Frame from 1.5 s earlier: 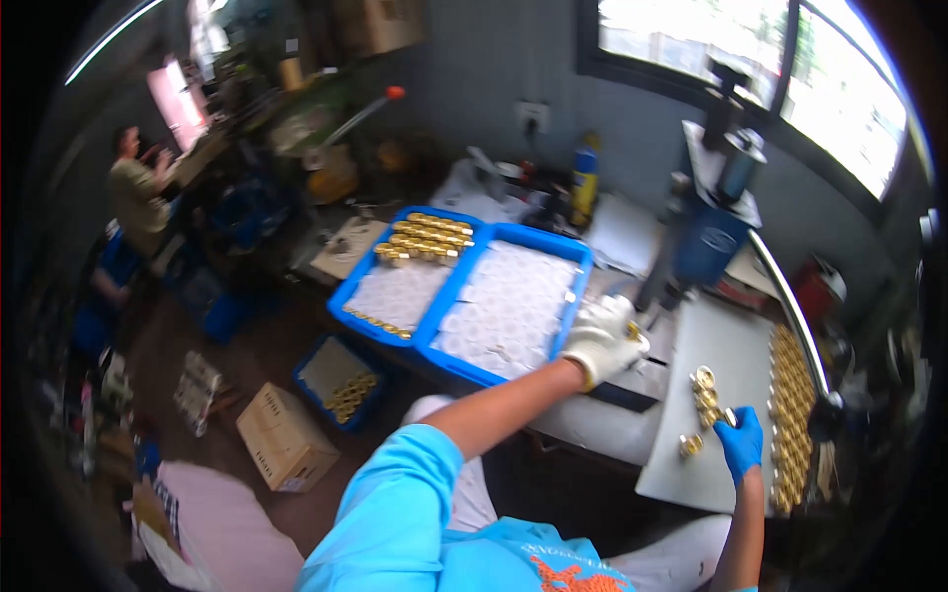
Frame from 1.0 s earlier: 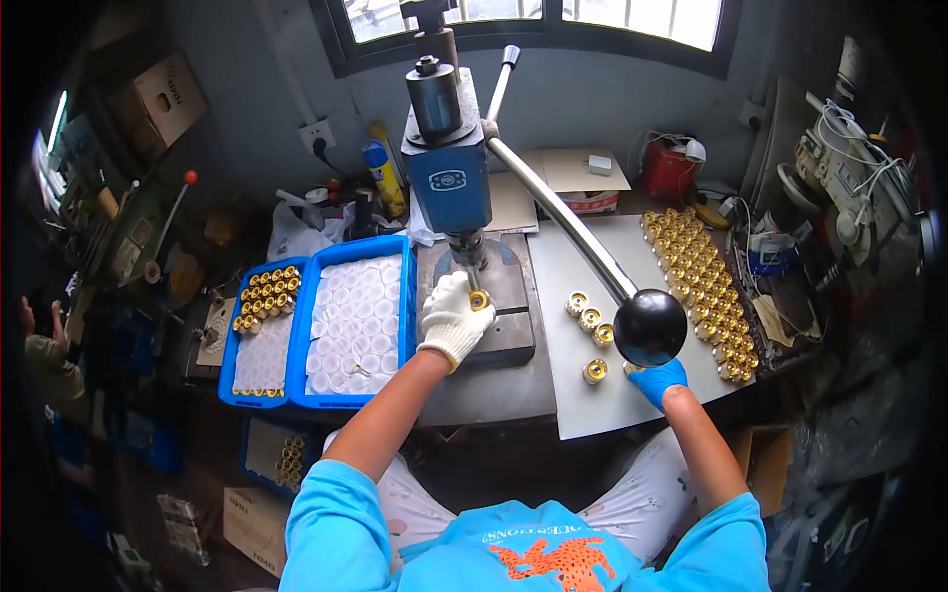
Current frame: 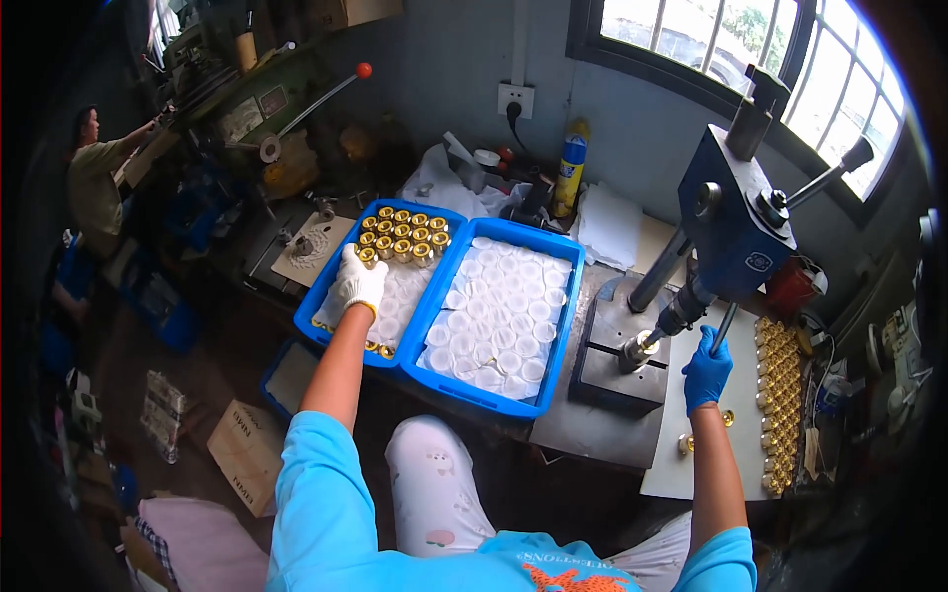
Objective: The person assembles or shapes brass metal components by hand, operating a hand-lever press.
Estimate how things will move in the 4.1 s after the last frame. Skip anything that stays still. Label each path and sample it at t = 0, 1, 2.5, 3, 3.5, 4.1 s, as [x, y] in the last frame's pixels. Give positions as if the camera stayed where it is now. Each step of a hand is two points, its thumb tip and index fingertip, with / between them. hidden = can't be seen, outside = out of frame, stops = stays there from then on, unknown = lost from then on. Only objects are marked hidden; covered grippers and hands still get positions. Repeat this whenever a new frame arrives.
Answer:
steel press lever with black ball knob: [724, 326] [824, 342] stops
brass component: [366, 256] [572, 318] [643, 346] stops
left hand: [385, 266]/[353, 247] [570, 334]/[559, 309] [465, 444]/[458, 425] [466, 438]/[460, 419] [466, 435]/[459, 413] unknown
right hand: [704, 330]/[699, 330] [638, 350]/[649, 329] [698, 415]/[724, 402] [710, 424]/[730, 415] [749, 448]/[774, 438] [727, 451]/[727, 457]

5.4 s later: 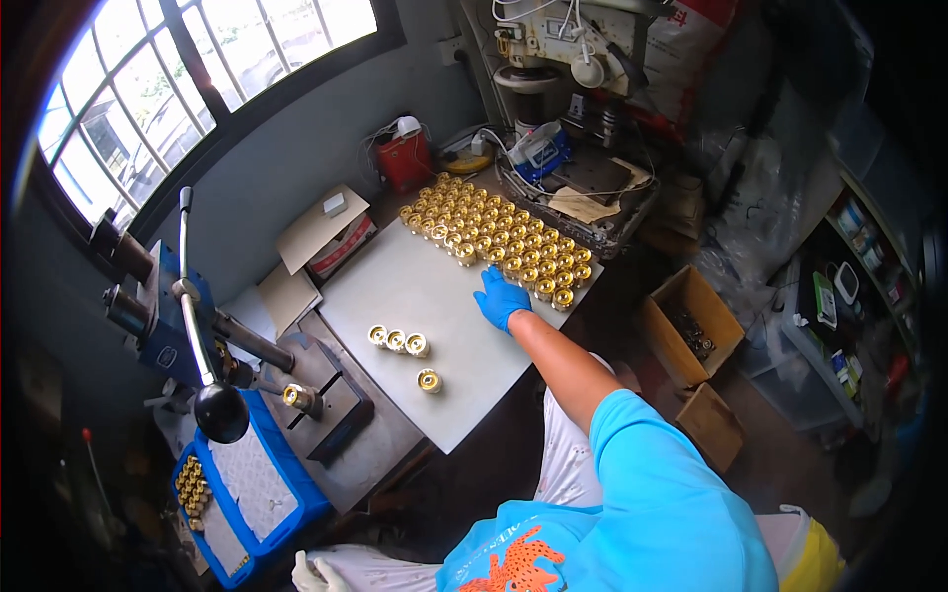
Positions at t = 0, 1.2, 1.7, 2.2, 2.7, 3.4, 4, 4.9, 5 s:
brass component: hidden [198, 522] [198, 522] [200, 520] [194, 532] [286, 406] [311, 458] [338, 485] [338, 482]
left hand: [318, 557]/[304, 552] [321, 564]/[302, 555] [247, 565]/[231, 565] [212, 529]/[191, 517] [201, 530]/[188, 530] [301, 404]/[283, 401] [325, 458]/[302, 450] [353, 485]/[326, 475] [355, 483]/[328, 471]
right hand: [477, 297]/[486, 275] [470, 295]/[478, 283] [477, 304]/[479, 298] [505, 288]/[504, 286] [494, 299]/[497, 296] [484, 312]/[487, 310] [432, 395]/[434, 346] [416, 355]/[416, 317] [408, 349]/[397, 315]

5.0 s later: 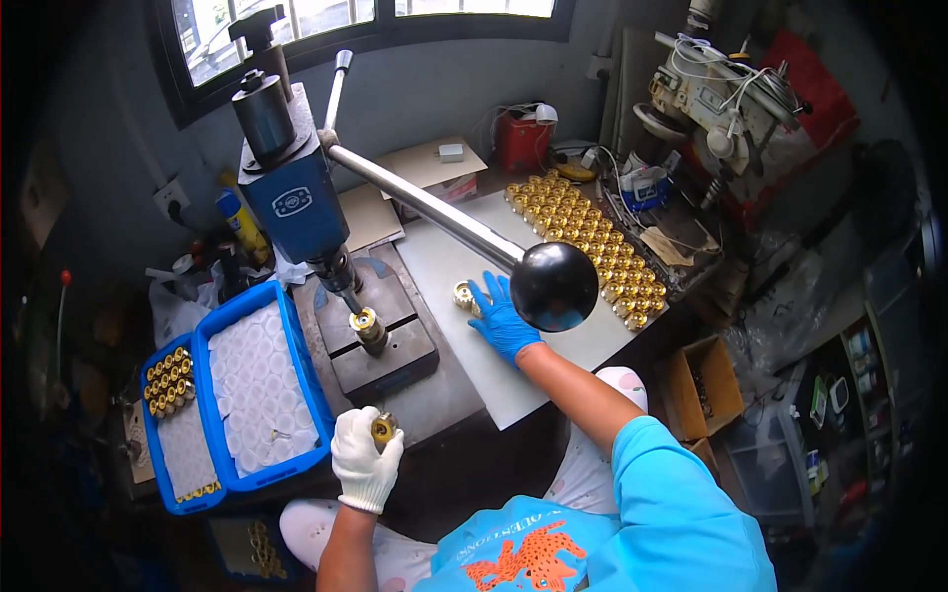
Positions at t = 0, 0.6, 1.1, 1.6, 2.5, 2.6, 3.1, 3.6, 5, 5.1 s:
steel press lever with black ball knob: [440, 215] [440, 215] [440, 215] [440, 215] [440, 215] [440, 215] [422, 222] [406, 236] [446, 207] [446, 207]
brass component: [364, 323] [364, 323] [364, 323] [364, 323] [364, 323] [364, 323] [364, 323] [364, 323] [516, 296] [518, 295]
brass component: [382, 431] [390, 423] [385, 419] [393, 420] [359, 387] [357, 384] [348, 407] [342, 393] [360, 322] [362, 321]
left hand: [397, 436]/[377, 416] [402, 433]/[385, 411] [398, 429]/[381, 407] [403, 428]/[388, 406] [374, 389]/[350, 373] [373, 389]/[350, 374] [367, 406]/[342, 392] [365, 394]/[338, 378] [375, 321]/[358, 316] [385, 318]/[368, 312]
right hand: [476, 317]/[480, 280] [476, 315]/[451, 298] [566, 288]/[551, 268] [562, 288]/[553, 266] [564, 304]/[566, 305] [561, 304]/[564, 297] [469, 308]/[475, 238] [408, 270]/[420, 273] [512, 297]/[521, 286] [518, 296]/[525, 283]

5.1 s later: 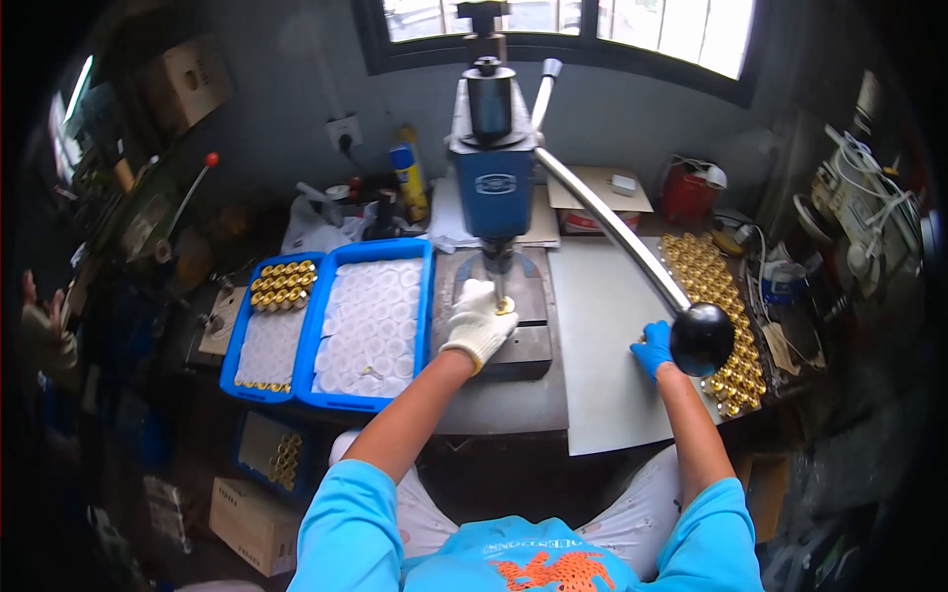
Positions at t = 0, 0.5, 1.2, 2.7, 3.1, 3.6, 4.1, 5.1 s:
steel press lever with black ball knob: [619, 234] [630, 229] [619, 263] [691, 234] [663, 220] [628, 273] [606, 274] [669, 249]
brass component: [504, 306] [494, 311] [494, 311] [623, 367] [614, 366] stops
brass component: hidden hidden [278, 297] [513, 305] [505, 309] [505, 309] [505, 309] [603, 343]
brass component: hidden hidden hidden [287, 295] [287, 295] [294, 294] [282, 302] [504, 308]
left hand: [523, 312]/[510, 300] [301, 297]/[283, 278] [287, 306]/[275, 287] [519, 308]/[504, 294] [355, 290]/[337, 270] [302, 300]/[288, 288] [298, 306]/[280, 300] [514, 313]/[493, 301]
right hand: [641, 343]/[653, 333] [707, 308]/[688, 239] [583, 274]/[577, 274] [623, 367]/[633, 356] [731, 289]/[684, 224] [583, 290]/[580, 293] [606, 271]/[566, 273] [599, 341]/[606, 335]

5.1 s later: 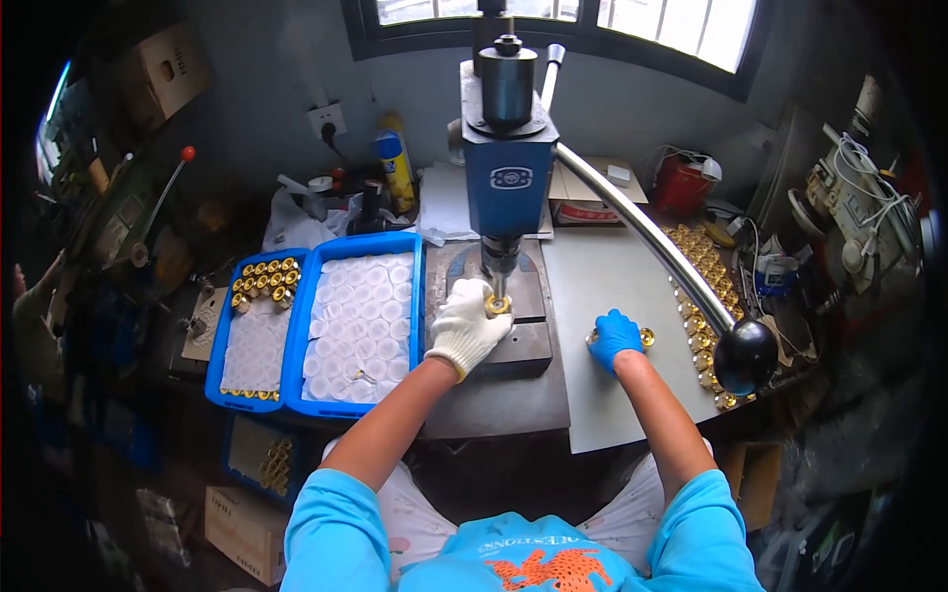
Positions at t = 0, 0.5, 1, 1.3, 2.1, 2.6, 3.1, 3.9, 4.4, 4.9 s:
steel press lever with black ball knob: [662, 241] [688, 229] [615, 268] [589, 256] [663, 238] [663, 238] [687, 230] [576, 260] [674, 239] [674, 239]
brass component: [498, 306] [501, 309] [501, 309] [501, 309] [509, 300] [595, 315] [594, 333] stops
brass component: [281, 297] [281, 297] [283, 294] [269, 298] [463, 306] [497, 306] [484, 310] [484, 310] [484, 310] [544, 329]
brass component: hidden hidden hidden hidden hidden hidden hidden hidden [276, 272] [467, 311]
left hand: [508, 311]/[486, 299] [334, 293]/[318, 279] [298, 295]/[280, 295] [286, 297]/[269, 298] [472, 317]/[453, 299] [507, 315]/[488, 305] [315, 290]/[306, 271] [299, 279]/[304, 270] [276, 281]/[270, 260] [471, 326]/[468, 300]
right hand: [592, 335]/[599, 329] [750, 290]/[703, 223] [578, 282]/[576, 285] [561, 269]/[561, 267] [511, 313]/[516, 287] [588, 321]/[598, 310] [753, 273]/[701, 202] [565, 271]/[563, 272] [515, 323]/[530, 286] [542, 341]/[555, 320]

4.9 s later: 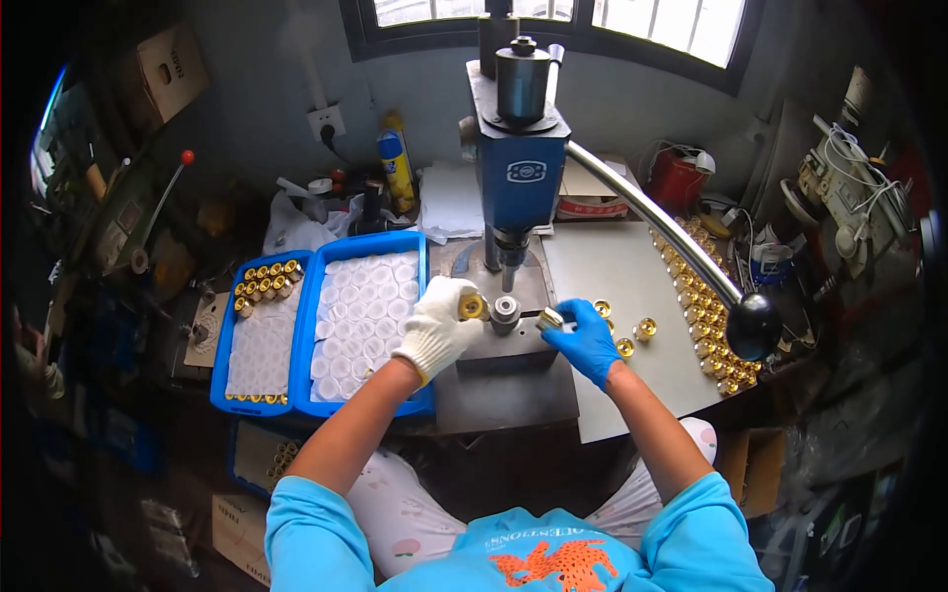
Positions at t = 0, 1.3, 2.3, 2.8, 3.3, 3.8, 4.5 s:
steel press lever with black ball knob: [670, 225] [586, 263] [557, 253] [660, 219] [660, 219] [660, 219] [623, 259]
brass component: [550, 320] [595, 311] stops
brass component: [471, 306] [512, 302] [512, 302] [502, 301] [575, 316] [645, 358] [615, 374]
brass component: [243, 306] [240, 298] [254, 299] [389, 368] [485, 309] [502, 303] [499, 301]
left hand: [476, 320]/[472, 295] [262, 307]/[248, 287] [273, 306]/[252, 292] [406, 382]/[386, 356] [491, 318]/[475, 299] [507, 321]/[490, 291] [486, 413]/[485, 392]
right hand: [546, 333]/[557, 312] [593, 290]/[590, 284] [568, 265]/[565, 266] [503, 319]/[515, 281] [566, 329]/[578, 312] [641, 362]/[656, 346] [606, 304]/[601, 316]

